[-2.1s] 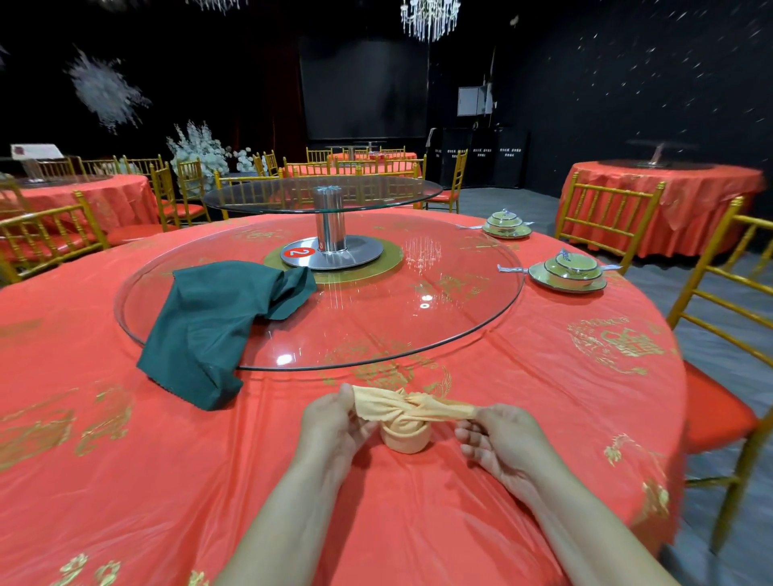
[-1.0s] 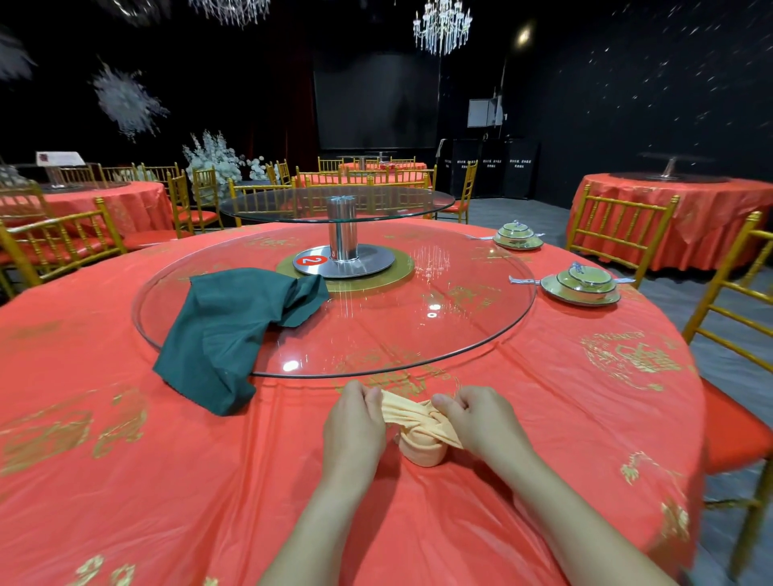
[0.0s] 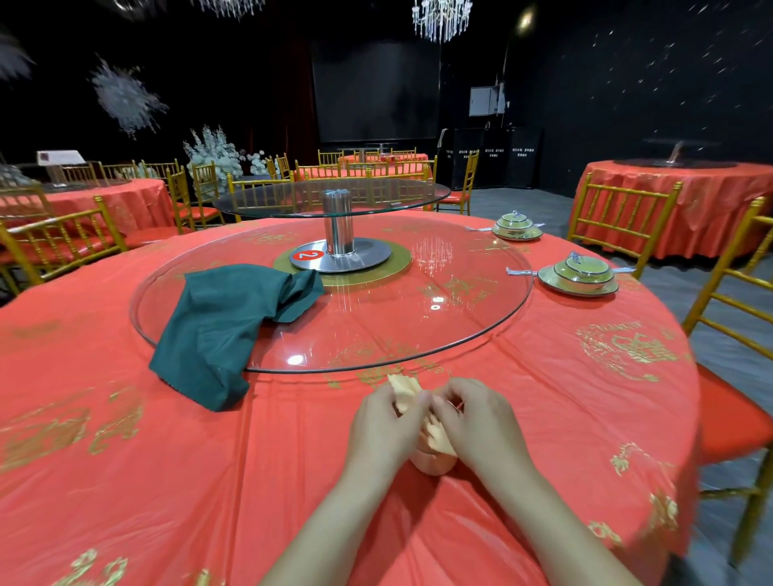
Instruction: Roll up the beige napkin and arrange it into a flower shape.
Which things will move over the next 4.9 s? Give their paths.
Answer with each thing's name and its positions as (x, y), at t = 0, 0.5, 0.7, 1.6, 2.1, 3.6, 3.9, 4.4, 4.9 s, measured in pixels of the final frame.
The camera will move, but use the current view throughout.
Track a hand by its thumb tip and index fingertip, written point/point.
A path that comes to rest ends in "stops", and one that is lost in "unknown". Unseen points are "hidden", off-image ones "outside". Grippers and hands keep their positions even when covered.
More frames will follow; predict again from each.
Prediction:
beige cloth napkin: (429, 430) (425, 431) (433, 442) (437, 444) (430, 430) (429, 449) (428, 447) (425, 446) (436, 444)
left hand: (432, 392)/(414, 413) (399, 386)/(399, 416) (431, 384)/(415, 413) (447, 472)/(437, 403) (469, 460)/(438, 403) (397, 398)/(398, 416) (390, 398)/(386, 418) (398, 401)/(393, 411) (465, 473)/(442, 420)
right hand: (434, 396)/(443, 408) (448, 405)/(466, 430) (450, 404)/(468, 437) (415, 389)/(434, 396) (430, 390)/(443, 403) (446, 412)/(465, 434) (460, 413)/(481, 435) (451, 408)/(459, 425) (416, 389)/(444, 405)

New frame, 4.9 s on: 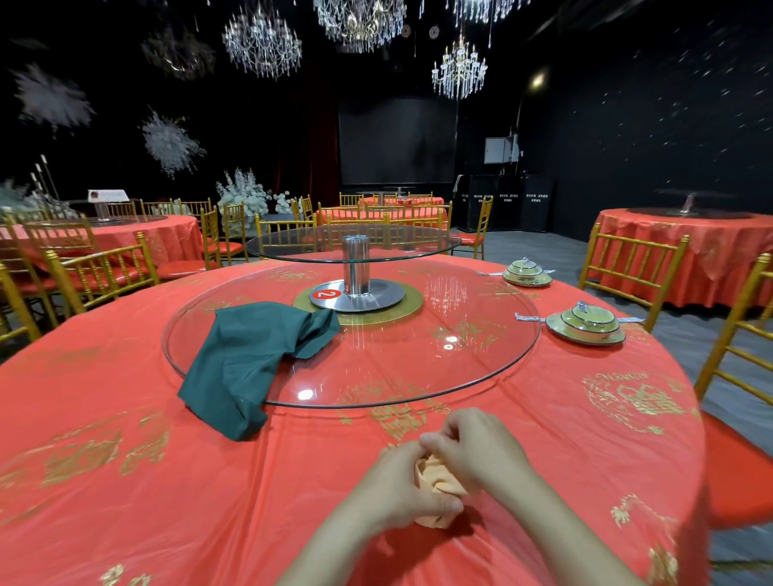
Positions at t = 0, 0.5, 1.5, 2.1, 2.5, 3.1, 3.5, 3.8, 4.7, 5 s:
beige cloth napkin: (440, 483) (430, 494) (428, 495) (442, 489) (438, 464) (429, 549) (433, 545) (437, 551) (411, 476) (411, 474)
left hand: (466, 513)/(447, 460) (433, 453)/(435, 458) (411, 424)/(408, 430) (454, 529)/(437, 449) (447, 495)/(440, 454) (430, 491)/(421, 504) (429, 531)/(416, 501) (439, 582)/(443, 498) (412, 466)/(395, 471) (412, 445)/(386, 422)
right hand: (422, 428)/(449, 445) (436, 439)/(455, 466) (435, 441)/(454, 470) (451, 433)/(456, 461) (457, 520)/(474, 389) (428, 507)/(429, 460) outside/(417, 460) outside/(436, 457) (432, 435)/(440, 470) (410, 442)/(424, 447)

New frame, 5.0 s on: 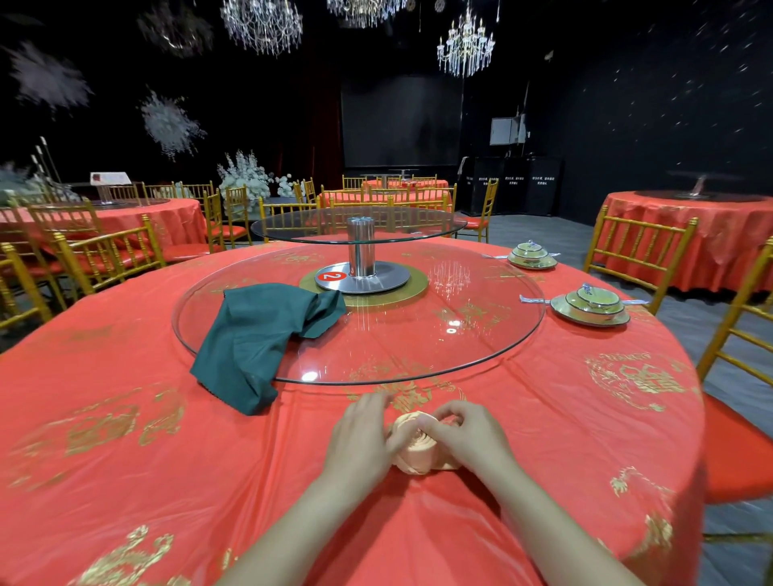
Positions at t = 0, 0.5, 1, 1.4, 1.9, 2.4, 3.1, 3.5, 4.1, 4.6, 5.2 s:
beige cloth napkin: (418, 446) (438, 448) (451, 447) (434, 448) (412, 450) (404, 457) (405, 455) (423, 446) (430, 440) (427, 446) (429, 453)
left hand: (419, 419)/(393, 397) (445, 453)/(438, 404) (435, 449)/(443, 413) (448, 466)/(422, 386) (400, 426)/(391, 449) (378, 438)/(364, 441) (382, 419)/(371, 430) (387, 409)/(395, 402) (428, 457)/(439, 428) (421, 413)/(397, 430) (437, 452)/(425, 441)
right hand: (417, 416)/(430, 421) (444, 431)/(459, 446) (464, 424)/(487, 441) (437, 412)/(434, 374) (404, 470)/(402, 405) (404, 475)/(401, 414) (409, 479)/(396, 420) (457, 449)/(447, 390) (448, 441)/(442, 407) (433, 412)/(468, 430) (435, 463)/(441, 452)

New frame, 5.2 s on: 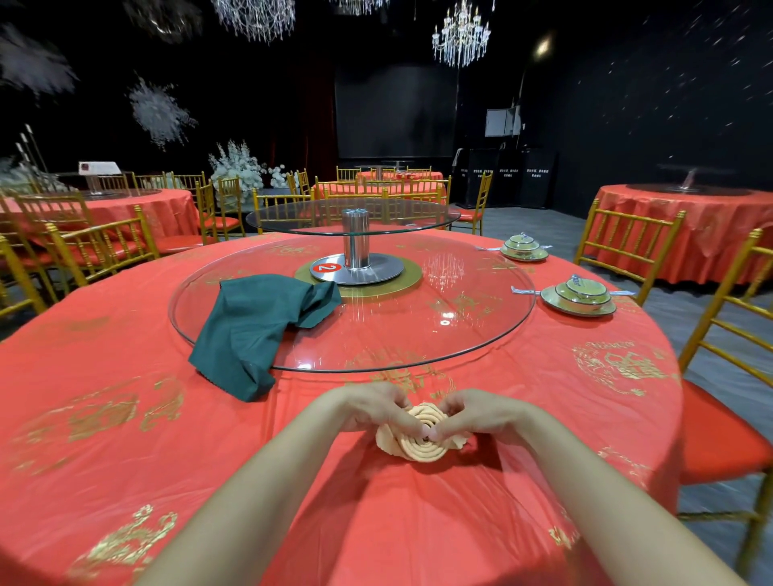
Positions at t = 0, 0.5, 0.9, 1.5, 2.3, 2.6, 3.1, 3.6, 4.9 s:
beige cloth napkin: (422, 435) (428, 415) (479, 405) (568, 355) (583, 251) (573, 241) (566, 243) (551, 264) (544, 264)
left hand: (429, 434)/(418, 424) (431, 415)/(439, 411) (484, 403)/(484, 402) (571, 343)/(569, 353) (576, 249)/(578, 250) (572, 235)/(569, 240) (563, 241)/(565, 241) (551, 258)/(547, 265) (529, 269)/(525, 272)
right hand: (427, 444)/(433, 435) (445, 402)/(434, 402) (496, 368)/(492, 377) (579, 347)/(570, 343) (587, 246)/(585, 247) (569, 256)/(573, 248) (573, 240)/(560, 251) (551, 257)/(551, 261) (542, 268)/(541, 257)

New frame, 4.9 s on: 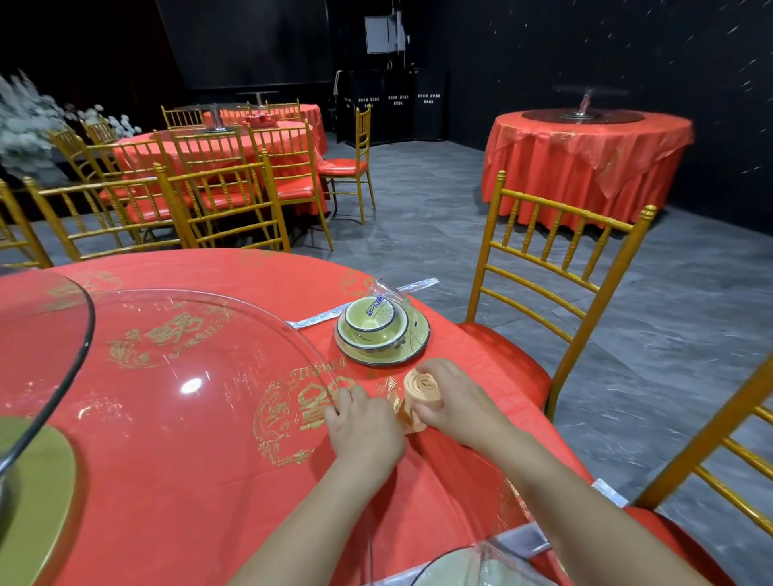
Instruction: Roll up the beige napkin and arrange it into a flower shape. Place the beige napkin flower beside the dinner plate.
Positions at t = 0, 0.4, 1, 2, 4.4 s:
beige cloth napkin: (419, 394) (417, 397) (448, 391) (440, 406) (416, 455)
left hand: (387, 415)/(383, 408) (408, 413)/(396, 377) (442, 427)/(445, 379) (454, 415)/(433, 380) unknown
right hand: (415, 403)/(414, 366) (418, 413)/(415, 359) (450, 375)/(460, 385) (420, 370)/(430, 378) unknown

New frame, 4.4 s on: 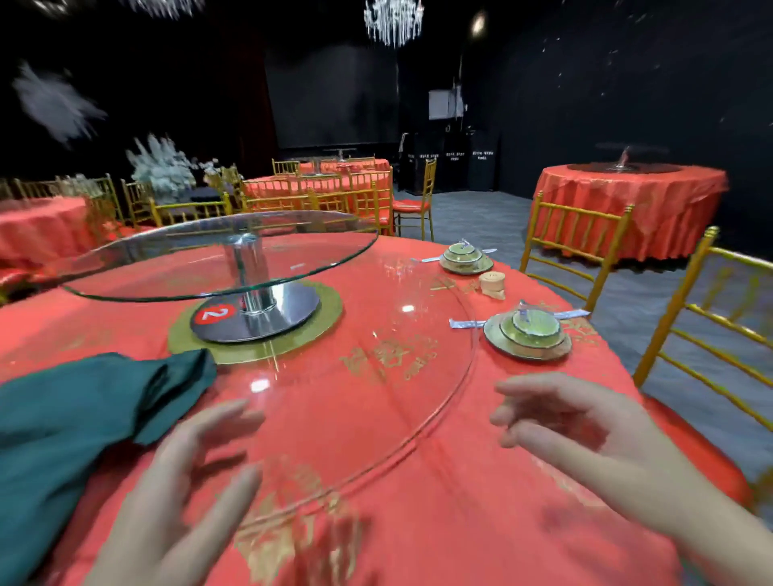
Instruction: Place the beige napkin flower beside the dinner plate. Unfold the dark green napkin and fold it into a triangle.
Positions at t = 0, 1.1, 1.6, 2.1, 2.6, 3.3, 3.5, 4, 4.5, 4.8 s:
dark green cloth napkin: (60, 429) (70, 438) (97, 489) (135, 561) (226, 518) (281, 543) (279, 546) (279, 528) (301, 501) (288, 499)

